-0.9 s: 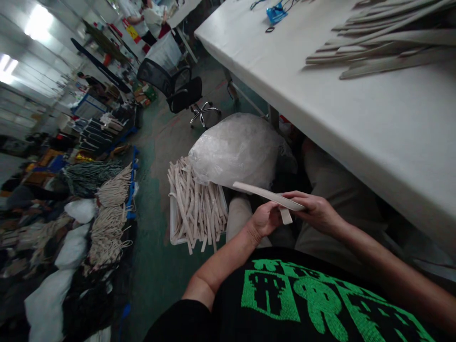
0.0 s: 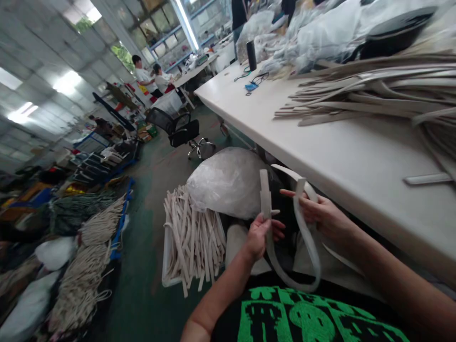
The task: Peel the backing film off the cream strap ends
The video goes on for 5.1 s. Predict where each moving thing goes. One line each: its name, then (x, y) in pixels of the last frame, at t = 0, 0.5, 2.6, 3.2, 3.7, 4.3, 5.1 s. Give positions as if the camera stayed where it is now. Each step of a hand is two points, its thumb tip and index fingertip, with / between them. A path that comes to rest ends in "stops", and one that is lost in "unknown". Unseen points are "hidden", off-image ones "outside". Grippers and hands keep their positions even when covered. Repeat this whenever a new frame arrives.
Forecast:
cream strap: (299, 223) (286, 193) hidden hidden (279, 221) (275, 206) (275, 206)
left hand: (272, 219)/(277, 213) (284, 217)/(283, 204) unknown
right hand: (296, 195)/(283, 193) (276, 202)/(277, 201) unknown

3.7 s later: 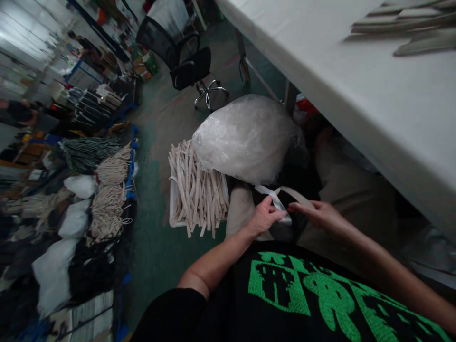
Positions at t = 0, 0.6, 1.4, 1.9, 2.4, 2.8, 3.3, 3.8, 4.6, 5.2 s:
cream strap: (298, 198) (302, 183) (301, 183) (293, 217) (283, 256) (308, 212) (300, 210) (303, 207) (308, 213) (308, 212)
translucent film strip: (274, 198) (284, 195) (272, 200) (273, 191) (274, 194) (275, 192) (278, 191) (274, 189) (286, 194) (280, 195)
left hand: (288, 213)/(282, 196) (298, 214)/(284, 199) (283, 202)/(280, 206) (273, 188)/(278, 191) (271, 192)/(279, 192) (272, 192)/(281, 192) (272, 192)/(282, 189) (267, 189)/(278, 189) (303, 209)/(299, 209) unknown
right hand: (293, 203)/(293, 211) (296, 186)/(295, 185) (313, 183)/(306, 189) unknown

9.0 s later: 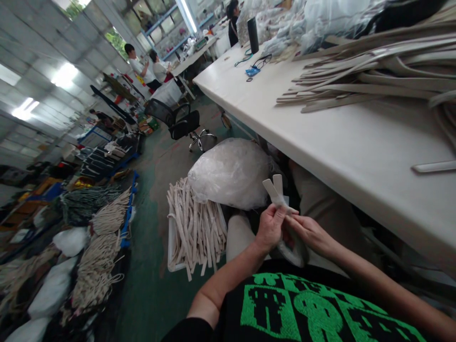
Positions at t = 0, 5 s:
left hand: (282, 206)/(291, 211) (292, 206)/(293, 205)

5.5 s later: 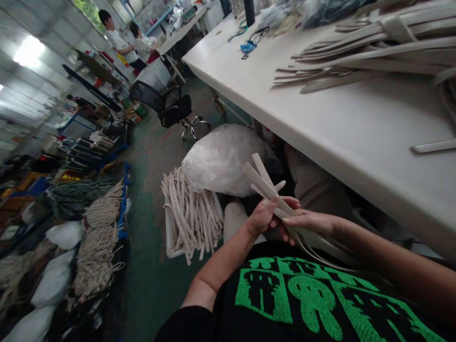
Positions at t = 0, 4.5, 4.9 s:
bunch of cream straps: (284, 209) (333, 190) (305, 208)
left hand: (278, 196)/(294, 201) (266, 205)/(263, 203) (264, 199)/(261, 201)
right hand: (283, 220)/(275, 228) (318, 200)/(321, 211) (291, 203)/(287, 214)

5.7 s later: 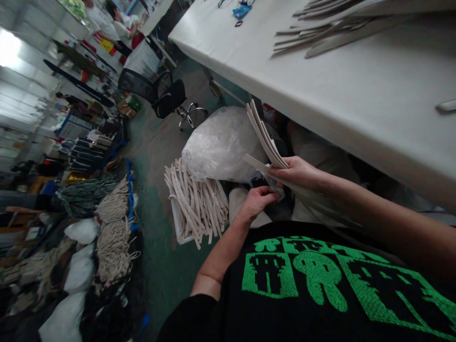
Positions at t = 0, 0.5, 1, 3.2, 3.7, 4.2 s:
bunch of cream straps: (278, 161) (309, 166) (304, 185) hidden hidden hidden
translucent film strip: (275, 191) (261, 180) (266, 179) hidden hidden hidden
translucent film strip: hidden hidden hidden hidden (254, 182) (264, 181)
left hand: (282, 195)/(279, 194) (265, 179)/(263, 185) (273, 179)/(271, 185) unknown
right hand: (265, 174)/(271, 176) (291, 178)/(297, 182) (301, 202)/(307, 206) unknown

